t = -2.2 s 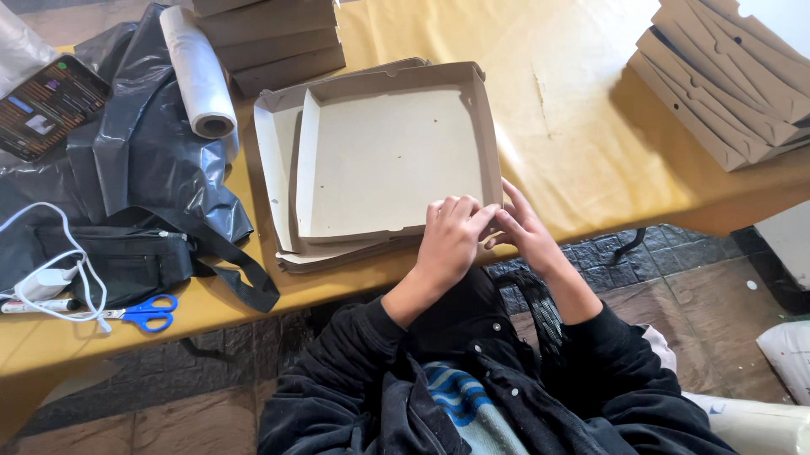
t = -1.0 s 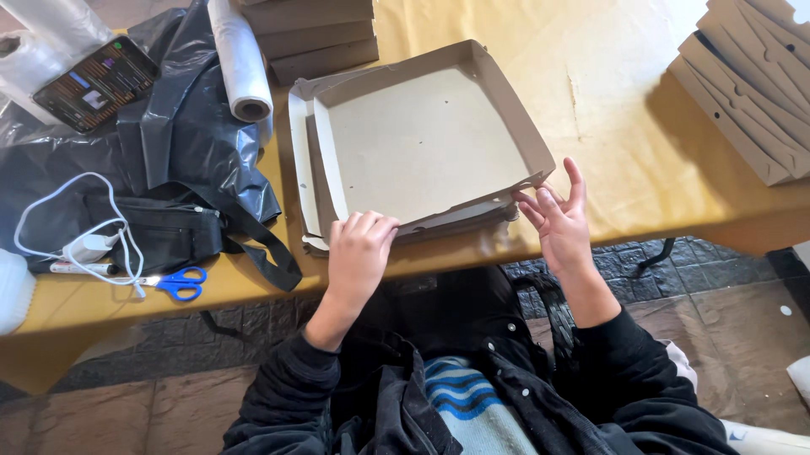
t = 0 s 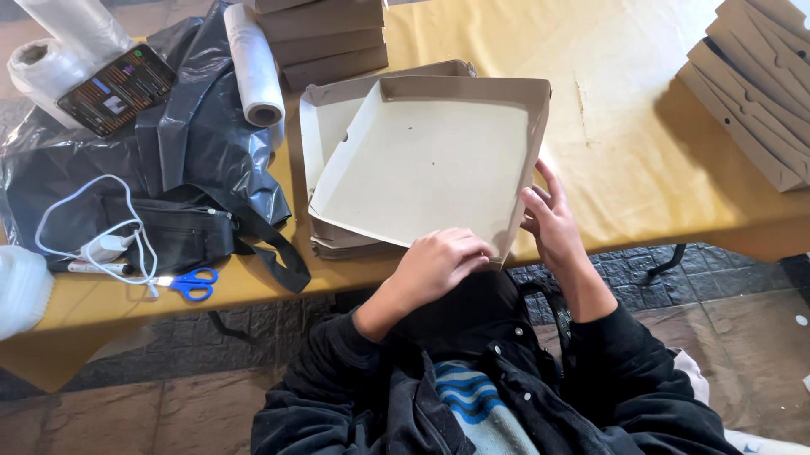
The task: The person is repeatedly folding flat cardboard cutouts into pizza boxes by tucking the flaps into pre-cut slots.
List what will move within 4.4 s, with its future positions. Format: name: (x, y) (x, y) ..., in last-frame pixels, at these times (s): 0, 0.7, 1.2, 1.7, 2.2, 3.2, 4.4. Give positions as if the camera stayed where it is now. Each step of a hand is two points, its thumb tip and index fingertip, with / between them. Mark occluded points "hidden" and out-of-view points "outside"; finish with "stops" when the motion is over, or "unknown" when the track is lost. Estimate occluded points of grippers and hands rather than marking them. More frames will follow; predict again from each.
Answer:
cardboard pizza box tray: (430, 164) (427, 147) (405, 141) (403, 149) (404, 152) (413, 149) (413, 149)
stack of folded cardboard trays: (763, 95) (763, 95) (763, 95) (763, 95) (763, 95) (763, 95) outside
left hand: (488, 261)/(489, 257) (451, 214)/(446, 206) (380, 223)/(363, 194) (382, 228)/(360, 198) (382, 228)/(361, 198) (417, 220)/(396, 194) (641, 233)/(641, 219)
right hand: (524, 190)/(539, 158) (530, 192)/(537, 145) (512, 156)/(508, 112) (492, 176)/(491, 154) (480, 216)/(480, 184) (511, 218)/(508, 188) (783, 170)/(794, 162)

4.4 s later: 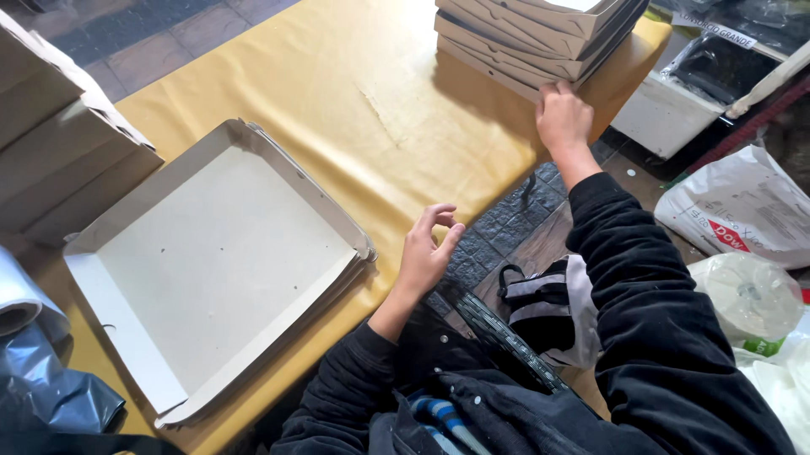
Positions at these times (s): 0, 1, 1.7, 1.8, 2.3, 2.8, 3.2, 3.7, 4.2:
cardboard pizza box tray: (557, 6) (529, 14) (481, 67) (481, 68) (481, 68) (471, 46) (466, 36) (462, 34) (458, 35)
stack of folded cardboard trays: (538, 40) (521, 63) (479, 118) (466, 104) stops
left hand: (461, 227)/(457, 212) (446, 239)/(438, 215) (443, 240)/(436, 215) (442, 231)/(437, 208) (462, 154)/(460, 120) (433, 123)/(455, 116) (426, 92)/(439, 99) (421, 92)/(434, 99) (442, 95)/(445, 107)
right hand: (541, 102)/(544, 93) (478, 135)/(476, 140) (440, 207)/(446, 200) (442, 224)/(447, 212) (507, 180)/(513, 174) (505, 162)/(511, 157) (501, 156)/(505, 148) (511, 139)/(522, 125) (490, 119)/(489, 94)

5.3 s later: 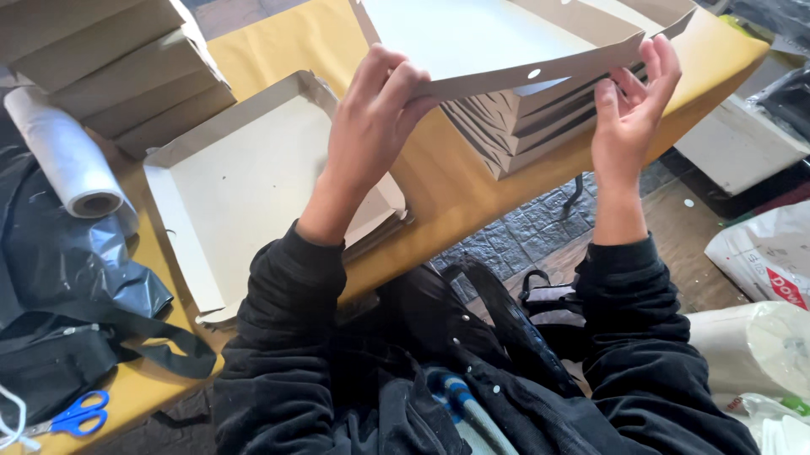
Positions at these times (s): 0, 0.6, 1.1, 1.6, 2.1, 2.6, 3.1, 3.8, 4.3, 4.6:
cardboard pizza box tray: (494, 32) (315, 115) (247, 187) (258, 199) (256, 196) (262, 195) (260, 194) (253, 197) (263, 193) (253, 204)
left hand: (436, 91)/(418, 84) (270, 231)/(250, 233) (234, 292)/(216, 301) (241, 303)/(233, 305) (302, 266)/(291, 262) (381, 212)/(379, 210) (377, 214)/(377, 205) (373, 221)/(368, 208) (321, 259)/(315, 249) (262, 292)/(229, 266)
right hand: (609, 84)/(655, 45) (472, 133)/(474, 118) (383, 201)/(385, 193) (385, 216)/(379, 200) (384, 201)/(380, 179) (385, 202)/(385, 185) (392, 213)/(395, 207) (382, 216)/(382, 206) (395, 210)/(393, 195) (382, 213)/(367, 196)

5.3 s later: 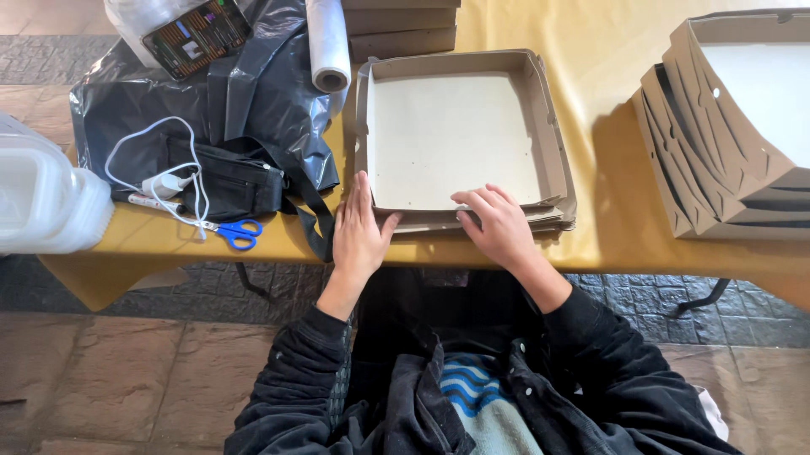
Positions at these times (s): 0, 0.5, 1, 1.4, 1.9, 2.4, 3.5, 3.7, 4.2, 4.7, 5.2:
cardboard pizza box tray: (458, 136) (463, 138) (492, 158) (497, 155) (510, 160) (497, 141) (474, 135) (478, 140) (481, 141) (468, 149) (456, 121)
left hand: (400, 213)/(364, 173) (395, 217)/(384, 197) (424, 251)/(432, 249) (451, 243)/(464, 239) (457, 233)/(455, 217) (444, 218)/(438, 202) (394, 199)/(394, 193) (409, 198)/(406, 196) (467, 229)/(468, 218) (491, 264)/(510, 241) (524, 225)/(525, 214)
right hand: (457, 214)/(454, 199) (471, 207)/(462, 206) (526, 223)/(523, 224) (543, 227)/(535, 222) (589, 212)/(582, 210) (592, 182)/(587, 172) (574, 179)/(575, 171) (589, 175)/(583, 169) (601, 184)/(618, 143) (591, 149)/(619, 120) (551, 154)/(558, 124)

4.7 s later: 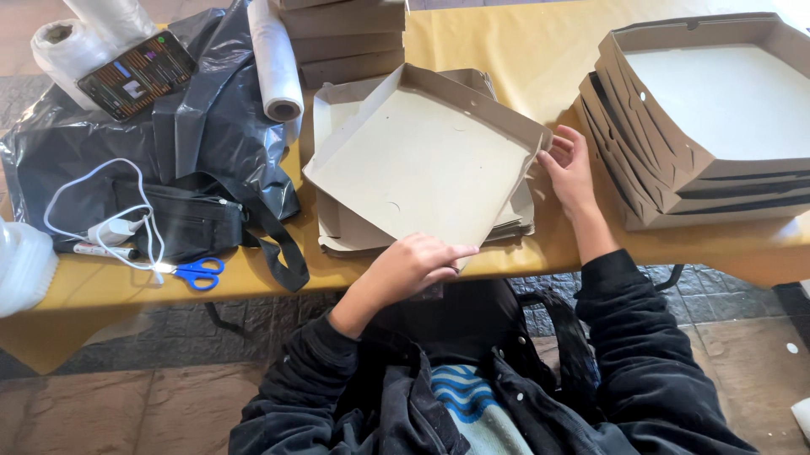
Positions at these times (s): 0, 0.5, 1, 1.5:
cardboard pizza box tray: (424, 164) (409, 138) (410, 130) (408, 131)
left hand: (457, 274)/(472, 251) (486, 232)/(486, 222) (499, 207)/(499, 200) (489, 201)/(486, 197)
right hand: (539, 153)/(562, 125) (502, 162)/(506, 133) (498, 183)/(501, 148) (496, 191)/(497, 156)

